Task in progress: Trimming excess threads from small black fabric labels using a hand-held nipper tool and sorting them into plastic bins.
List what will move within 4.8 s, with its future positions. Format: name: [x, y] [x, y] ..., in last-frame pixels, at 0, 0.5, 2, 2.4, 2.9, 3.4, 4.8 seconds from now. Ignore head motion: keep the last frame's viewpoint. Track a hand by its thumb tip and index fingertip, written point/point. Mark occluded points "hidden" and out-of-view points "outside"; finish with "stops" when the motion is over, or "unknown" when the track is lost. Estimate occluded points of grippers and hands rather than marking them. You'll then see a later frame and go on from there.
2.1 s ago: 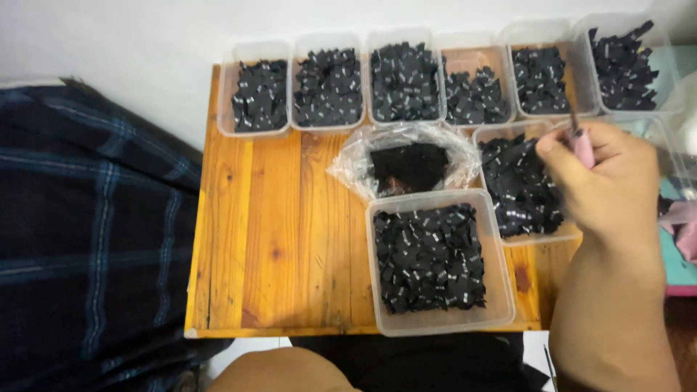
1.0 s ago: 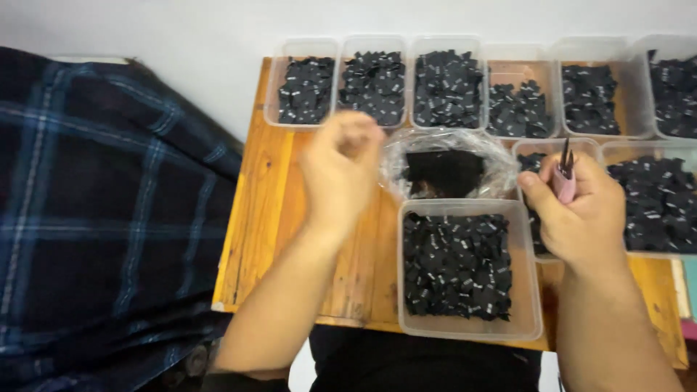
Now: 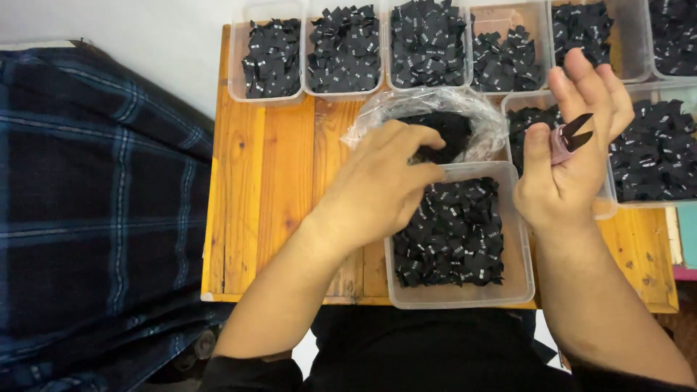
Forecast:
pink-handled thread nipper: [566, 139] [568, 143] [545, 155] [539, 155] [486, 185] [509, 160] [504, 140]
small black fabric label: hidden hidden [443, 176] [440, 181] [443, 184] [452, 164] [448, 141]
left hand: [417, 175]/[432, 173] [433, 197]/[430, 212] [453, 183]/[460, 175] [455, 198]/[459, 162] [445, 195]/[457, 126] [448, 175]/[450, 159] [439, 141]/[439, 135]
right hand: [540, 128]/[550, 72] [541, 125]/[538, 96] [510, 139]/[499, 133] [497, 150]/[492, 140] [446, 190]/[454, 178] [460, 170]/[462, 164] [468, 138]/[468, 127]

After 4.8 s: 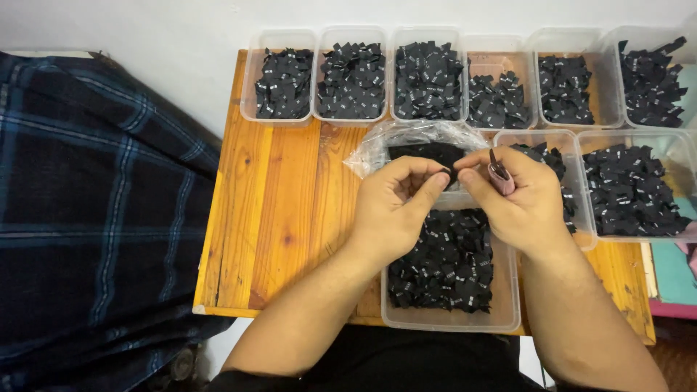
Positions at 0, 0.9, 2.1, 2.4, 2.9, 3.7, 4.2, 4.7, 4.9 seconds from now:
pink-handled thread nipper: [500, 175] [461, 183] [457, 184] [458, 183] [464, 177] [502, 165] [494, 165] [504, 160] [510, 165]
small black fabric label: [450, 173] [427, 167] [427, 166] [428, 163] [429, 164] [419, 167] [432, 169] [420, 150] hidden
left hand: [442, 172]/[443, 167] [426, 172]/[429, 171] [426, 171]/[428, 171] [427, 170]/[428, 169] [429, 171]/[431, 166] [425, 174]/[422, 154] [428, 175]/[427, 167] [404, 159]/[401, 148] [379, 122]/[376, 110]
right hand: [468, 171]/[468, 161] [463, 192]/[455, 177] [459, 188]/[448, 183] [458, 185]/[448, 188] [469, 180]/[454, 182] [494, 173]/[475, 169] [498, 174]/[474, 166] [500, 170]/[482, 160] [489, 170]/[485, 157]

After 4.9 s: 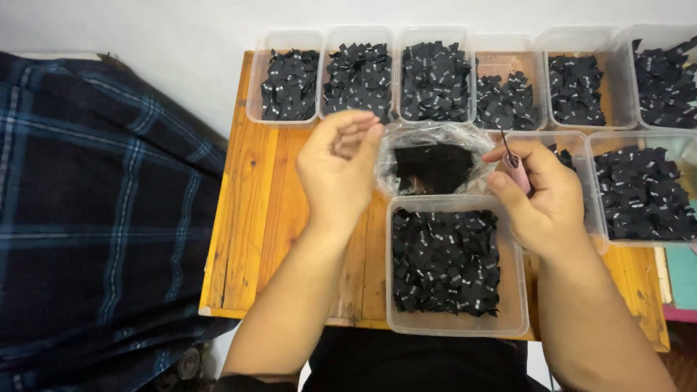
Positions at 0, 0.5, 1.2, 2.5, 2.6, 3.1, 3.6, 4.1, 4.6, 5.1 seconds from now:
pink-handled thread nipper: [514, 167] [516, 170] [519, 166] [516, 168] [515, 169] [514, 171] [512, 171] [508, 173] [499, 175] [511, 193]
left hand: [381, 125]/[377, 113] [414, 102]/[423, 86] [444, 205]/[455, 204] [445, 250]/[449, 264] [446, 254]/[454, 266] [483, 296]/[480, 299] [462, 265]/[460, 278] [427, 231]/[431, 247] [436, 241]/[436, 258] [455, 220]/[445, 222]
right hand: [492, 172]/[489, 159] [495, 170]/[493, 159] [500, 164]/[492, 158] [494, 166]/[489, 159] [494, 167]/[489, 160] [491, 167]/[486, 161] [489, 167]/[484, 162] [484, 171]/[479, 162] [478, 174]/[474, 165] [476, 204]/[472, 193]

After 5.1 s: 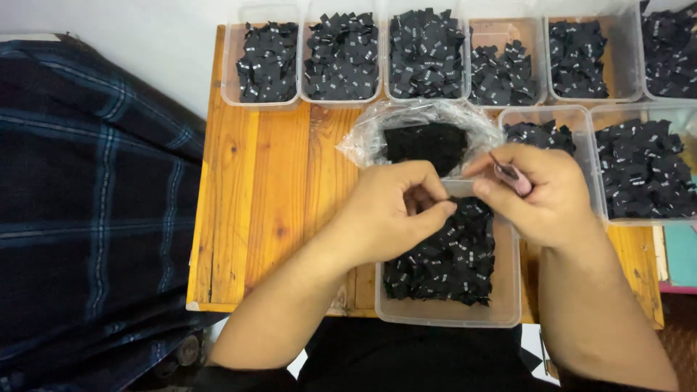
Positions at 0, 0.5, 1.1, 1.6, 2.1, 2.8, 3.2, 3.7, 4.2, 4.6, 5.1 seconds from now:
pink-handled thread nipper: [512, 176] [501, 191] [513, 176] [513, 173] [513, 171] [468, 175] stops
small black fabric label: [451, 200] [455, 196] [460, 171] [460, 171] [456, 162] [435, 158] stops
left hand: [452, 207]/[441, 210] [458, 204]/[445, 202] [452, 179]/[446, 177] [451, 175]/[462, 164] [446, 167]/[448, 164] [431, 164]/[436, 164] [433, 165]/[438, 166] [433, 160]/[436, 162] [429, 154]/[433, 154] stops
right hand: [474, 188]/[470, 177] [460, 198]/[465, 189] [475, 181]/[473, 169] [474, 171]/[474, 168] [480, 170]/[470, 164] [471, 186]/[464, 175] [470, 187]/[466, 171] [468, 181]/[461, 178] [475, 168]/[459, 179] [469, 171]/[455, 178] [470, 173]/[457, 177]

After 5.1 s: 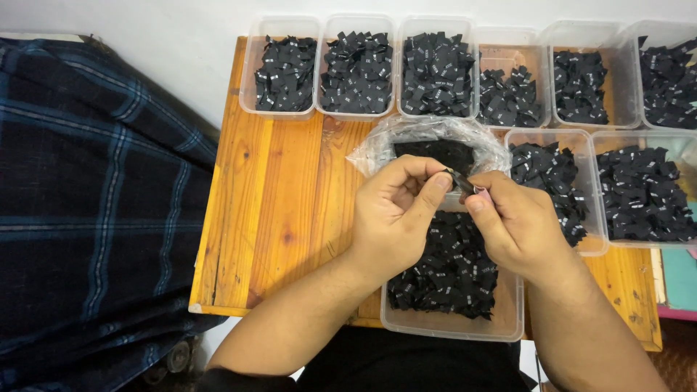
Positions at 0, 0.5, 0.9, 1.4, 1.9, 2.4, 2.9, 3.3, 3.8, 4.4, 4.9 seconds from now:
pink-handled thread nipper: [472, 188] [472, 189] [474, 189] [473, 193] [473, 192] [474, 194] [473, 194] [472, 192] [472, 193] [508, 169] [510, 167]
small black fabric label: [446, 171] [447, 171] [446, 172] [451, 177] [451, 179] [454, 182] [452, 182] [451, 180] [453, 182] [436, 163] [434, 164]
left hand: [444, 173]/[445, 171] [442, 172]/[446, 172] [443, 173]/[447, 173] [448, 176]/[452, 178] [449, 180]/[453, 181] [451, 183]/[454, 185] [448, 182]/[452, 186] [449, 182]/[451, 186] [450, 183]/[452, 183] [416, 161]/[437, 156] [414, 160]/[437, 155]
right hand: [477, 189]/[464, 193] [476, 190]/[466, 195] [480, 190]/[466, 196] [475, 191]/[465, 195] [474, 193]/[465, 196] [475, 192]/[465, 197] [474, 192]/[464, 200] [473, 191]/[462, 195] [476, 190]/[463, 197] [513, 177]/[496, 181] [514, 177]/[496, 177]

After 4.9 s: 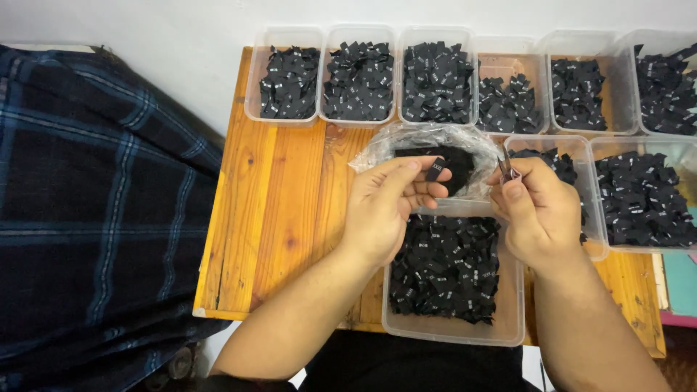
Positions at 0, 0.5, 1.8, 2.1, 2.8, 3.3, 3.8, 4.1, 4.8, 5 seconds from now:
pink-handled thread nipper: [509, 171] [515, 171] [522, 181] [514, 182] [512, 181] [515, 181] [515, 182] [523, 184] [512, 208] [508, 207]
small black fabric label: hidden hidden hidden hidden hidden hidden hidden [436, 241] [460, 206] [456, 207]
left hand: [415, 164]/[438, 160] [438, 177]/[444, 163] [420, 235]/[435, 242] [401, 227]/[417, 234] [418, 248]/[417, 257] [427, 247]/[417, 261] [426, 254]/[409, 269] [456, 242]/[450, 245] [462, 230]/[463, 192] [461, 215]/[463, 201]
right hand: [513, 181]/[495, 181] [521, 179]/[500, 177] [494, 177]/[506, 164] [486, 179]/[499, 165] [490, 177]/[498, 161] [491, 176]/[498, 164] [493, 178]/[499, 164] [493, 189]/[495, 174] [476, 211]/[479, 212] [475, 212]/[476, 210]

